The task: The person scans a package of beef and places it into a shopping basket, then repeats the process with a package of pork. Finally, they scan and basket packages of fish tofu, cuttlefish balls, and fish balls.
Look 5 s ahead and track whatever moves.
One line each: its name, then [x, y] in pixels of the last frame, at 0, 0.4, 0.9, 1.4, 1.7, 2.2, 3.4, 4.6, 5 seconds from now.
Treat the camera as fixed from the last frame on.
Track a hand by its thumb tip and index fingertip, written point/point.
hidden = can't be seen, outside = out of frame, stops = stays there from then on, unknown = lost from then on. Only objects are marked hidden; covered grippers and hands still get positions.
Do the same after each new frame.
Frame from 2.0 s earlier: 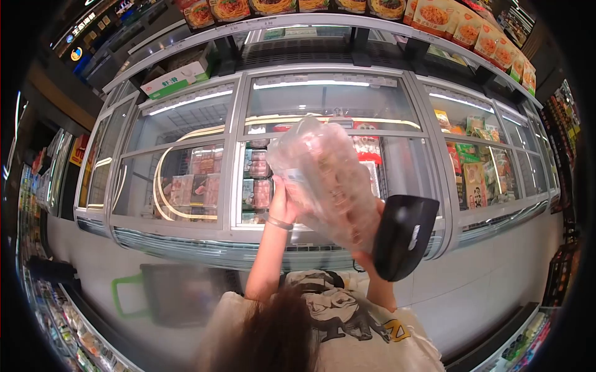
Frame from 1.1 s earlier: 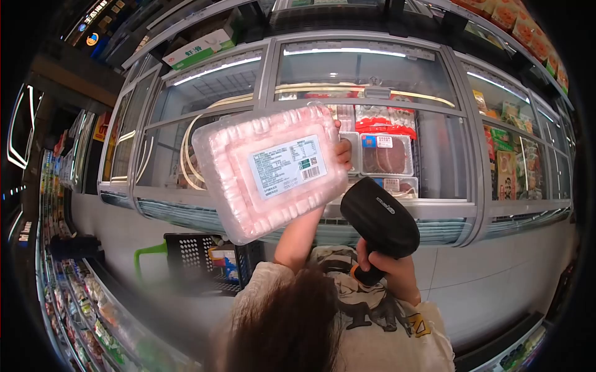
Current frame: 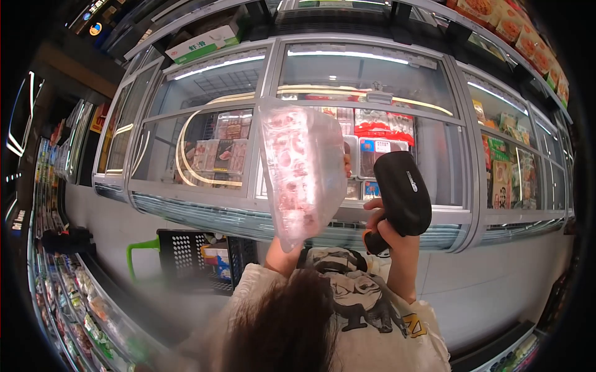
clear box of sliced meat rolls: [300, 172] [362, 153] [366, 171] [290, 204] [229, 216] [203, 258] [210, 274] [248, 367] outside
black handheld barcode scanner: [400, 197] [436, 191] [447, 201] [378, 220] [298, 236] [257, 247] [277, 279] outside outside
left hand: [309, 153]/[337, 150] [320, 144]/[326, 138] [325, 198]/[320, 156] [249, 231]/[249, 193] [196, 237]/[206, 205] [176, 266]/[185, 237] [170, 284]/[174, 245] [221, 363]/[227, 339] outside/[222, 357]
right hand: [378, 225]/[380, 193] [402, 216]/[420, 192] [427, 216]/[441, 195] [358, 239]/[374, 214] [279, 252]/[298, 229] [236, 267]/[259, 243] [265, 290]/[261, 278] outside outside

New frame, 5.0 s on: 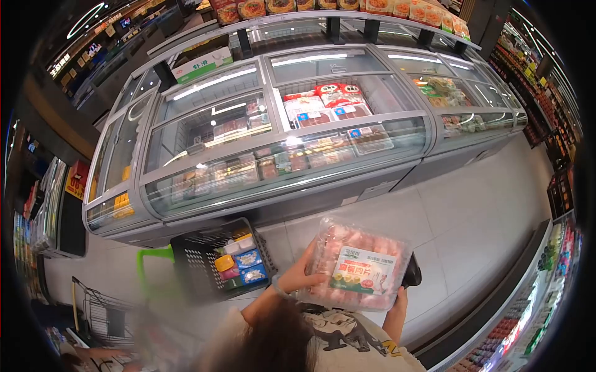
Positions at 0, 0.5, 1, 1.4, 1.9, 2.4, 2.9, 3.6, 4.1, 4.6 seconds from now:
clear box of sliced meat rolls: [357, 265] [211, 301] hidden hidden hidden hidden [324, 272] [332, 231] [340, 230] [349, 217]
black handheld barcode scanner: [412, 272] [323, 309] hidden hidden hidden hidden [362, 305] [362, 276] [368, 284] [368, 286]
black shopping basket with green handle: [220, 260] [220, 260] [220, 263] [231, 258] [279, 246] [299, 243] [308, 238] stops
left hand: [326, 279]/[321, 236] [182, 285]/[201, 253] [152, 279]/[153, 278] [165, 279]/[164, 281] [214, 264]/[213, 267] [243, 262]/[228, 243] [299, 278]/[308, 268] [324, 253]/[323, 254] [341, 249]/[343, 252] [336, 241]/[339, 245]
right hand: [399, 288]/[397, 269] [303, 320]/[298, 305] unknown

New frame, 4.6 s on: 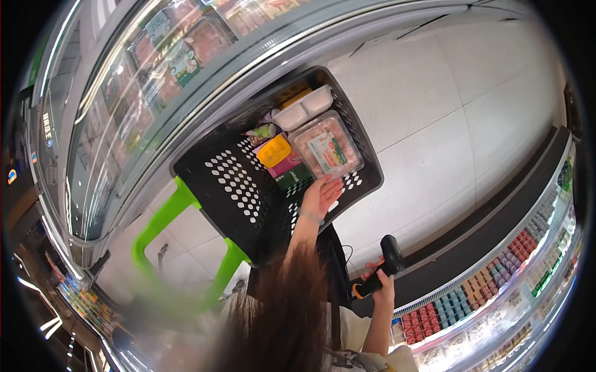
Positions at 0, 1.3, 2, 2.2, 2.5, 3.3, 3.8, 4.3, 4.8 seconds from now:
black handheld barcode scanner: [389, 259] [255, 327] [434, 202] [477, 165] [518, 143] [549, 114] hidden hidden hidden
black shopping basket with green handle: [277, 166] [298, 187] [440, 108] [465, 86] [481, 67] [488, 39] [512, 23] [484, 2] [484, 2]
left hand: [324, 177]/[331, 176] [233, 273]/[225, 249] [379, 187]/[400, 149] [433, 155]/[450, 117] [482, 127]/[489, 97] unknown
right hand: [379, 272]/[381, 258] [231, 333]/[245, 320] [384, 222]/[411, 200] [442, 179]/[458, 162] [501, 145]/[505, 138] [539, 106]/[540, 113] unknown

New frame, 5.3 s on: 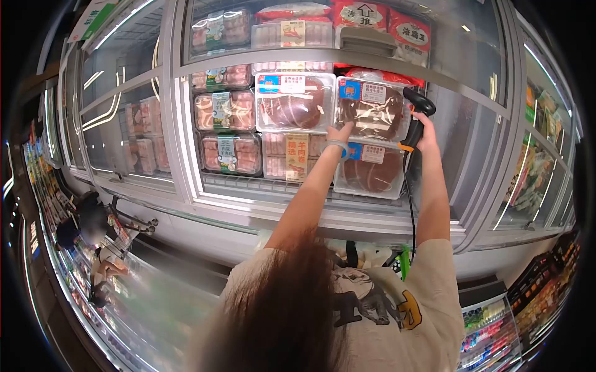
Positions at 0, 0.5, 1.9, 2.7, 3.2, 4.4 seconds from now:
black handheld barcode scanner: [417, 109] [417, 108] [322, 96] [419, 122] [408, 113] [417, 116]
white steak tray with blue label: [294, 102] [294, 102] [283, 98] [278, 103] stops
left hand: [352, 122]/[332, 125] [358, 123]/[334, 123] [250, 124]/[245, 102] [350, 131]/[345, 129] [356, 129]/[328, 129] [343, 122]/[335, 131]
right hand: [415, 112]/[410, 107] [412, 113]/[409, 106] [317, 109]/[315, 100] [413, 121]/[411, 120] [404, 111]/[401, 108] [413, 126]/[410, 117]

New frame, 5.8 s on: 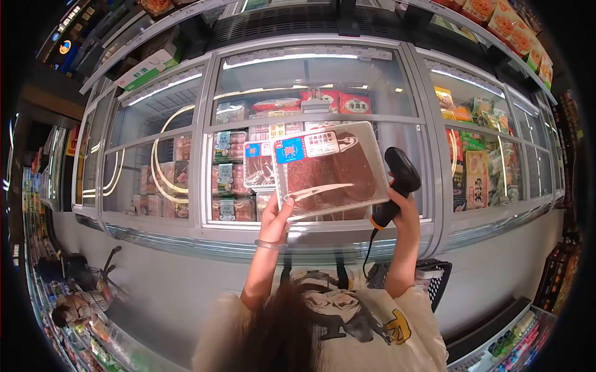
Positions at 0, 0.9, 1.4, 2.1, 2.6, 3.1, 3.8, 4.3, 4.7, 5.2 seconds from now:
black handheld barcode scanner: [400, 177] [458, 229] [419, 263] [356, 294] [336, 302] [336, 298] [410, 216] [417, 223] [459, 264] [460, 268]
white steak tray with blue label: [330, 170] [354, 205] [251, 209] [229, 230] [249, 220] [250, 218] [324, 191] [357, 201] [431, 208] [437, 211]
sliding glass freezer lid: [312, 88] [312, 88] [312, 88] [312, 88] [312, 88] [312, 88] [312, 88] [312, 88] [313, 85] [313, 125]
left hand: [290, 202]/[289, 188] [307, 225]/[292, 181] [293, 197]/[317, 204] [277, 195]/[302, 196] [283, 192]/[309, 191] [288, 191]/[315, 185] [290, 197]/[288, 181] [317, 205]/[312, 172] [320, 120]/[315, 97] [325, 167]/[316, 154]
right hand: [390, 193]/[392, 176] [425, 253]/[449, 215] [379, 296]/[387, 261] [353, 335]/[335, 306] [337, 341]/[324, 324] [336, 337]/[324, 319] [377, 246]/[389, 216] [400, 239]/[404, 218] [444, 270]/[443, 256] [443, 275]/[452, 264]

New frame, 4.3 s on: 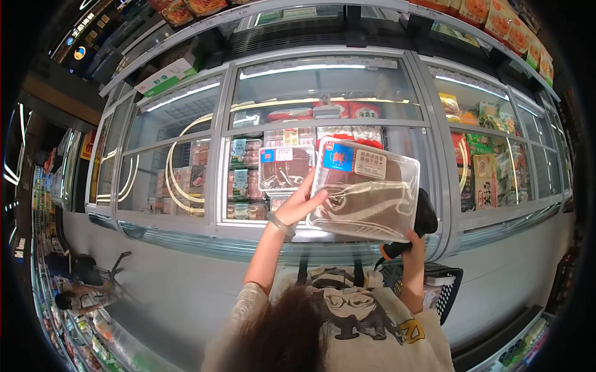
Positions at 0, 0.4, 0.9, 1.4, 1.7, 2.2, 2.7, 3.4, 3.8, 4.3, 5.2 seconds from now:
black handheld barcode scanner: [424, 216] [468, 257] [469, 261] [461, 277] [439, 307] outside outside outside [402, 368] [406, 364] [455, 300]
white steak tray with blue label: [364, 190] [437, 202] [442, 204] [430, 221] [409, 263] [391, 333] [453, 316] [432, 314] [428, 312] [461, 301] [474, 288]
sliding glass freezer lid: [324, 95] [324, 92] [324, 129] [326, 175] [335, 173] [335, 173] [335, 173] hidden hidden hidden hidden
left hand: [327, 193]/[323, 164] [331, 124]/[326, 102] [335, 166]/[327, 154] [340, 227]/[333, 214] [336, 240]/[362, 236] [370, 313]/[374, 304] [449, 313]/[457, 297] [432, 313]/[440, 295] [425, 311]/[435, 297] [460, 300]/[472, 287] [472, 289]/[483, 275]
right hand: [408, 231]/[411, 212] [453, 262]/[451, 250] [453, 268]/[461, 257] [449, 283]/[446, 269] [415, 315]/[428, 298] outside/[391, 366] outside outside [405, 366]/[397, 364] [409, 362]/[402, 360] [450, 303]/[451, 305]

